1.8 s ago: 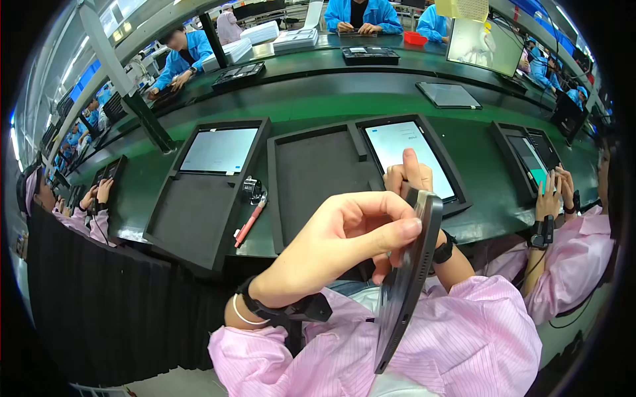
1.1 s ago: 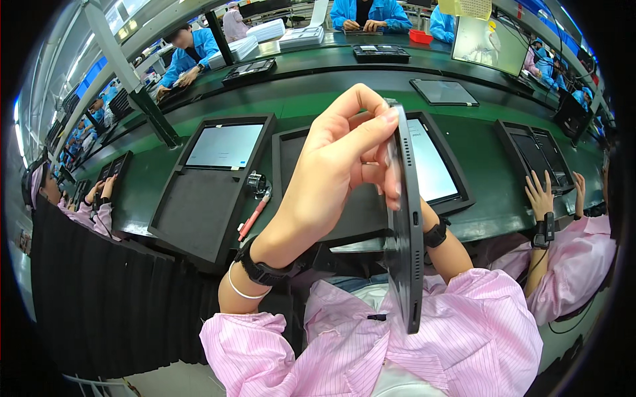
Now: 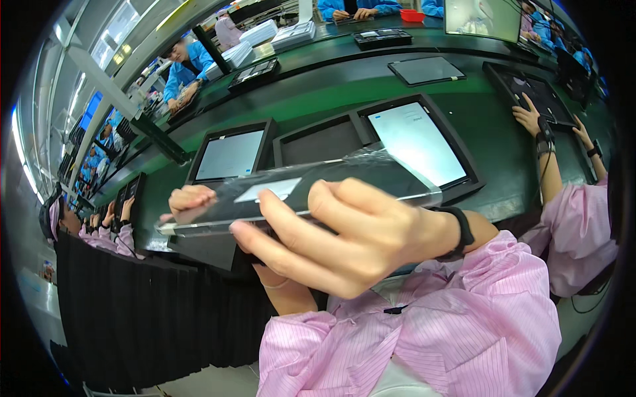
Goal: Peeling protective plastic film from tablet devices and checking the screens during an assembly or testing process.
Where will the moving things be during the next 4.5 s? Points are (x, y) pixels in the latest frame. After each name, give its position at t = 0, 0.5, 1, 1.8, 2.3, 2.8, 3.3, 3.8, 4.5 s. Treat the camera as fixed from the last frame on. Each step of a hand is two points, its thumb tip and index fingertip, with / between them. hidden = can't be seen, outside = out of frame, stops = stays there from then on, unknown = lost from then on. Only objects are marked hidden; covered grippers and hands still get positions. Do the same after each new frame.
gray tablet with protective film: (293, 197) (272, 203) (321, 234) (279, 282) (288, 337) (288, 344) (270, 325) (290, 261) (330, 197)
tablet with glossy screen: (426, 69) (426, 69) (426, 69) (410, 70) (349, 54) (194, 198) (202, 221) stops
left hand: (170, 218)/(202, 207) (170, 203)/(203, 195) (217, 144)/(248, 173) (181, 247)/(205, 261) (179, 315)/(205, 324) (200, 347)/(222, 348) (182, 305)/(206, 313) (189, 196)/(222, 219) (221, 133)/(258, 146)
right hand: (291, 232)/(260, 217) (391, 204)/(393, 195) (308, 127)/(313, 132) (435, 81)/(428, 69) (351, 64)/(346, 59) (201, 208)/(203, 208) (207, 222)/(217, 209) (297, 173)/(297, 155) (339, 120)/(346, 126)

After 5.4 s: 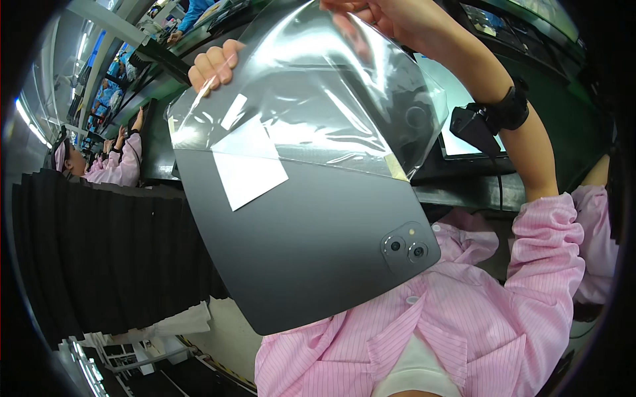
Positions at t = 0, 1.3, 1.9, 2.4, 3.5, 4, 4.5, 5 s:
gray tablet with protective film: (298, 194) (368, 89) (359, 73) (313, 109) (300, 131) (328, 124) (425, 57) (371, 169)
left hand: (199, 95)/(207, 97) (268, 65)/(282, 67) (281, 72)/(292, 56) (276, 92)/(279, 91) (272, 101)/(283, 95) (282, 98)/(289, 98) (273, 113)/(299, 98) (305, 198)/(325, 176)
right hand: outside/(330, 9) outside (275, 0)/(340, 28) (469, 205)/(462, 210) (406, 165)/(365, 137) (377, 168)/(396, 81) (502, 78)/(510, 65) (448, 90)/(435, 108)

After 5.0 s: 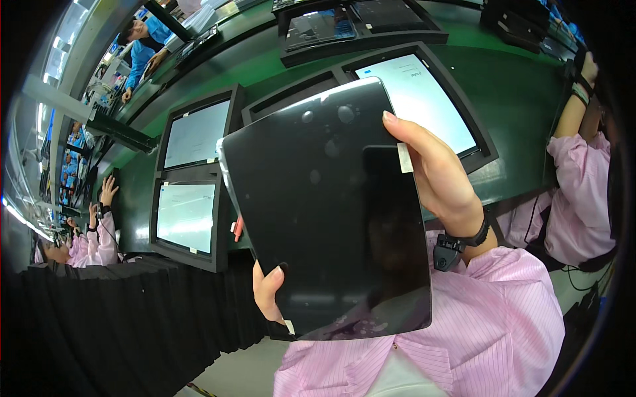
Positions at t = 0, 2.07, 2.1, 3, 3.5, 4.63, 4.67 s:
gray tablet with protective film: (333, 213) (305, 147) stops
gray tablet with protective film: (422, 104) (422, 104) (422, 104) (394, 130) (405, 164) (427, 153) (427, 152)
left hand: (274, 267)/(288, 239) (371, 180)/(353, 160) (372, 180)/(352, 161) (384, 217)/(371, 175) (385, 247)/(389, 191) (271, 245)/(251, 216) (214, 252)/(195, 239)
right hand: (393, 119)/(382, 143) (378, 127)/(371, 113) (379, 128)/(372, 114) (444, 78)/(444, 16) (435, 137)/(431, 109) (447, 132)/(443, 104) (449, 132)/(445, 103)

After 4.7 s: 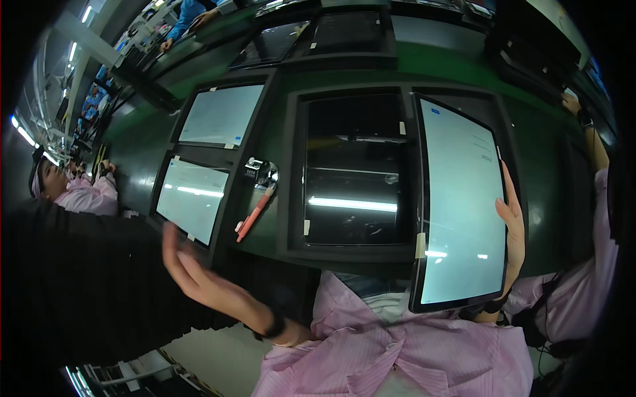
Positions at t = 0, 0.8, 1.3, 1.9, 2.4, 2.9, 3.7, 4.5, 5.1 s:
gray tablet with protective film: (462, 203) (447, 202) (461, 204) (453, 205) (445, 207) (447, 206) (462, 220) (455, 221) (448, 209)
left hand: (221, 256)/(203, 236) (253, 271)/(238, 229) (398, 294)/(417, 242) (401, 300)/(394, 238) (404, 305)/(393, 245) (415, 303)/(395, 239) (397, 338)/(393, 266) (412, 329)/(392, 249) (413, 304)/(402, 228)
right hand: (496, 200)/(499, 166) (490, 193)/(495, 160) (497, 194)/(497, 163) (497, 193)/(501, 163) (493, 190)/(500, 159) (493, 191)/(498, 161) (521, 220)/(531, 171) (510, 208)/(512, 169) (494, 193)/(495, 165)

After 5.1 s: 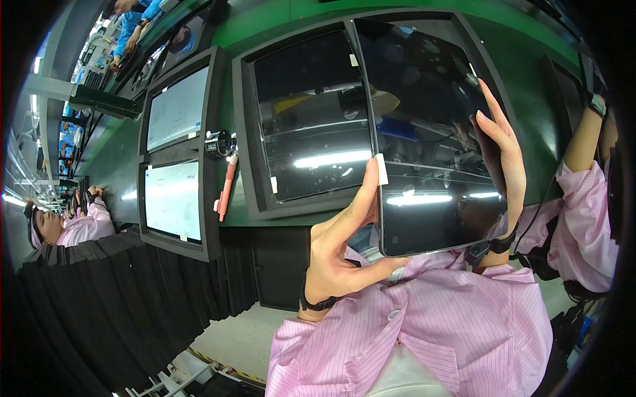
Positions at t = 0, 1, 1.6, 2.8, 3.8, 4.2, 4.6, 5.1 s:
gray tablet with protective film: (432, 139) (441, 151) (402, 222) (534, 252) (510, 225) (506, 214) (453, 215) (331, 271)
left hand: (405, 253)/(371, 162) (342, 342)/(309, 225) (210, 163)/(247, 164) (365, 277)/(373, 290) (337, 235)/(352, 255) (340, 230)/(353, 246) (91, 241)/(177, 283) (75, 230)/(122, 241)
right hand: (482, 115)/(479, 86) (521, 157)/(528, 90) (473, 227)/(507, 125) (266, 106)/(266, 183) (465, 127)/(462, 164) (437, 100)/(458, 157) (391, 136)/(380, 179) (350, 163)/(323, 193)

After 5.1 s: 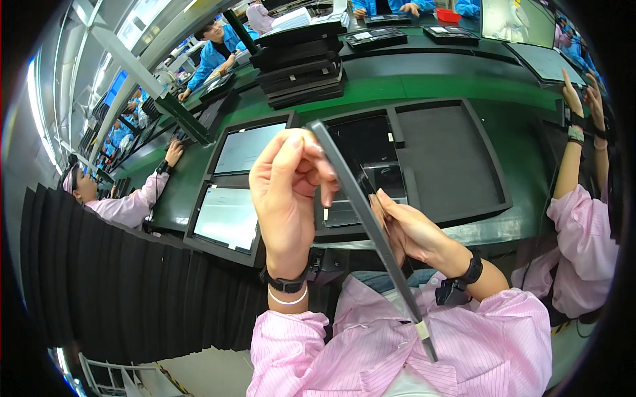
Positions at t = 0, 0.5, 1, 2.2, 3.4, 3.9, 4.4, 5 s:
gray tablet with protective film: (373, 233) (400, 240) (425, 283) (416, 227) (349, 209) (401, 213) (395, 197) (328, 251)
left hand: (285, 138)/(313, 150) (295, 244)/(382, 257) (451, 200)/(446, 228) (209, 363)/(340, 207) (222, 126)/(268, 143) (287, 91)/(319, 124) (282, 83)/(314, 105) (242, 149)/(248, 151)
right hand: (386, 191)/(366, 211) (455, 173)/(452, 190) (461, 214)/(457, 205) (469, 196)/(490, 178) (438, 175)/(435, 168) (412, 126)/(408, 126) (412, 119)/(406, 120) (371, 96)/(365, 100)

